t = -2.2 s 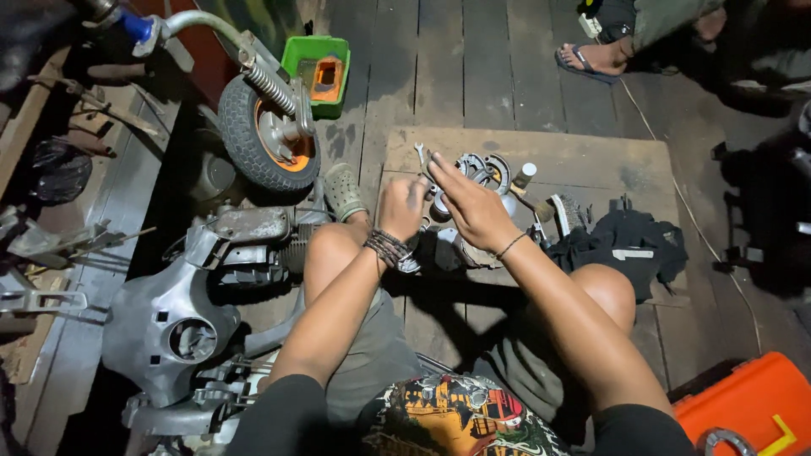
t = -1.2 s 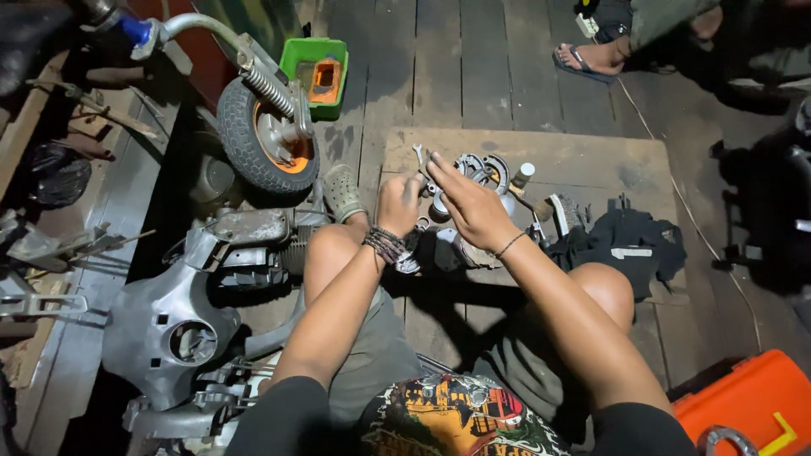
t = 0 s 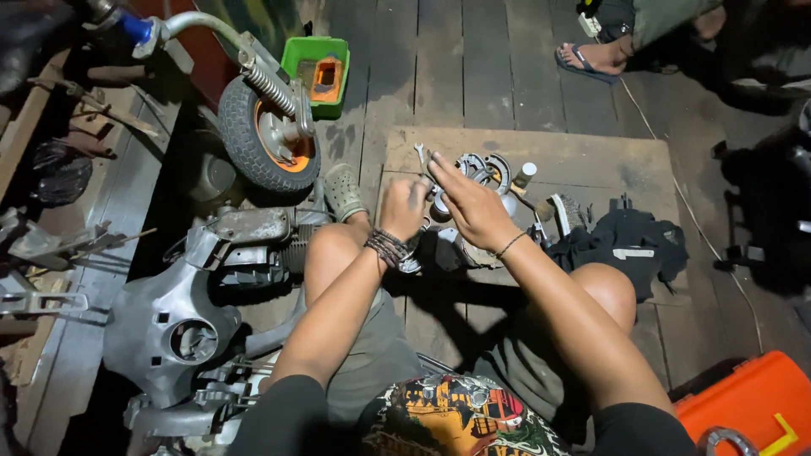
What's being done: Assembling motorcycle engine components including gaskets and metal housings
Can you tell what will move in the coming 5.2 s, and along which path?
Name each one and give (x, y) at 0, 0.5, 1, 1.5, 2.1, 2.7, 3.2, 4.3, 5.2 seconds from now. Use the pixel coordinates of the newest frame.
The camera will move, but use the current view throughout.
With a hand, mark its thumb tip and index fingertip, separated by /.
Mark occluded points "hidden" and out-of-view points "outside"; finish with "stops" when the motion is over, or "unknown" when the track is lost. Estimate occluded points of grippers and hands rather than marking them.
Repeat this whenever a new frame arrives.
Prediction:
curved metal brake shoe: (417, 191) (426, 195) (416, 190) (420, 192) (416, 191) (426, 197) (416, 190) (422, 142) (418, 147)
small piece of dark sandpaper: (428, 156) (430, 156) (429, 159) (429, 156) (428, 157) (430, 157) (428, 156) (434, 115) (432, 120)
left hand: (425, 182)/(424, 203) (432, 185)/(431, 204) (426, 180)/(425, 204) (429, 183)/(424, 207) (427, 181)/(423, 204) (433, 185)/(429, 208) (424, 179)/(426, 201) (437, 129)/(428, 154) (428, 133)/(421, 158)
right hand: (444, 197)/(428, 165) (445, 195)/(430, 164) (443, 197)/(428, 166) (445, 196)/(429, 164) (444, 197)/(428, 165) (446, 195)/(430, 163) (444, 197)/(428, 165) (442, 141)/(431, 109) (445, 149)/(429, 117)

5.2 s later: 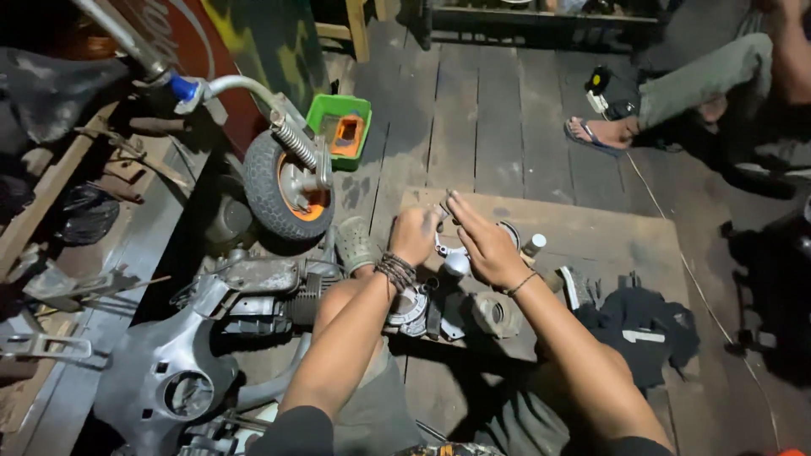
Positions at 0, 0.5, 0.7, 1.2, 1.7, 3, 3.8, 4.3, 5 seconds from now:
curved metal brake shoe: (432, 218) (441, 227) (432, 220) (439, 229) (430, 221) (445, 233) (446, 206) (452, 214) (453, 223)
small piece of dark sandpaper: (449, 199) (451, 195) (449, 194) (449, 192) (451, 196) (454, 195) (533, 183) (506, 183) (471, 200)
left hand: (443, 207)/(434, 228) (451, 220)/(442, 240) (445, 214)/(439, 233) (447, 218)/(439, 239) (443, 214)/(438, 234) (452, 222)/(449, 242) (440, 208)/(443, 226) (463, 228)/(461, 225) (462, 235)/(456, 229)
right hand: (459, 227)/(446, 196) (462, 228)/(449, 196) (459, 230)/(446, 199) (459, 228)/(446, 197) (462, 233)/(448, 202) (466, 231)/(452, 201) (547, 196)/(545, 169) (512, 209)/(509, 179) (481, 224)/(473, 193)

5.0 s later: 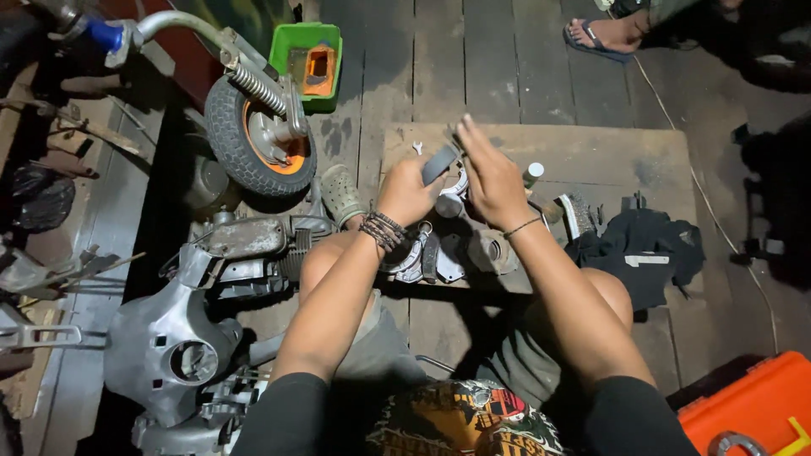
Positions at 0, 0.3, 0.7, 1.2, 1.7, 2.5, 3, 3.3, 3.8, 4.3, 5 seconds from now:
small piece of dark sandpaper: (455, 136) (458, 135) (448, 146) (456, 136) (453, 138) (438, 144) (454, 140) (460, 146) (463, 136) (439, 150) (468, 133)
right hand: (468, 162)/(456, 128) (467, 163)/(457, 130) (460, 171)/(448, 138) (464, 167)/(453, 136) (463, 169)/(451, 138) (458, 176)/(444, 148) (461, 174)/(449, 146) (466, 169)/(453, 136) (468, 164)/(457, 134) (457, 177)/(445, 151) (467, 162)/(457, 129)

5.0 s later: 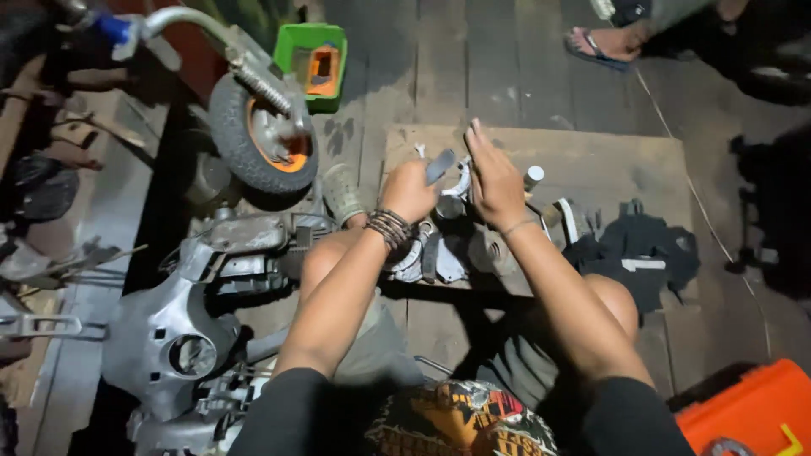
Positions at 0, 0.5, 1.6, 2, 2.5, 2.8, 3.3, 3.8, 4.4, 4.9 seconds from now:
small piece of dark sandpaper: (468, 138) (458, 142) (437, 151) (471, 134) (450, 146) (452, 146) (435, 153) (458, 138) (456, 143) (466, 137)
right hand: (466, 166)/(457, 134) (470, 170)/(456, 142) (462, 175)/(445, 148) (474, 163)/(462, 130) (466, 174)/(453, 146) (467, 170)/(454, 143) (460, 177)/(446, 154) (466, 170)/(455, 145) (470, 177)/(451, 145) (479, 169)/(459, 136)

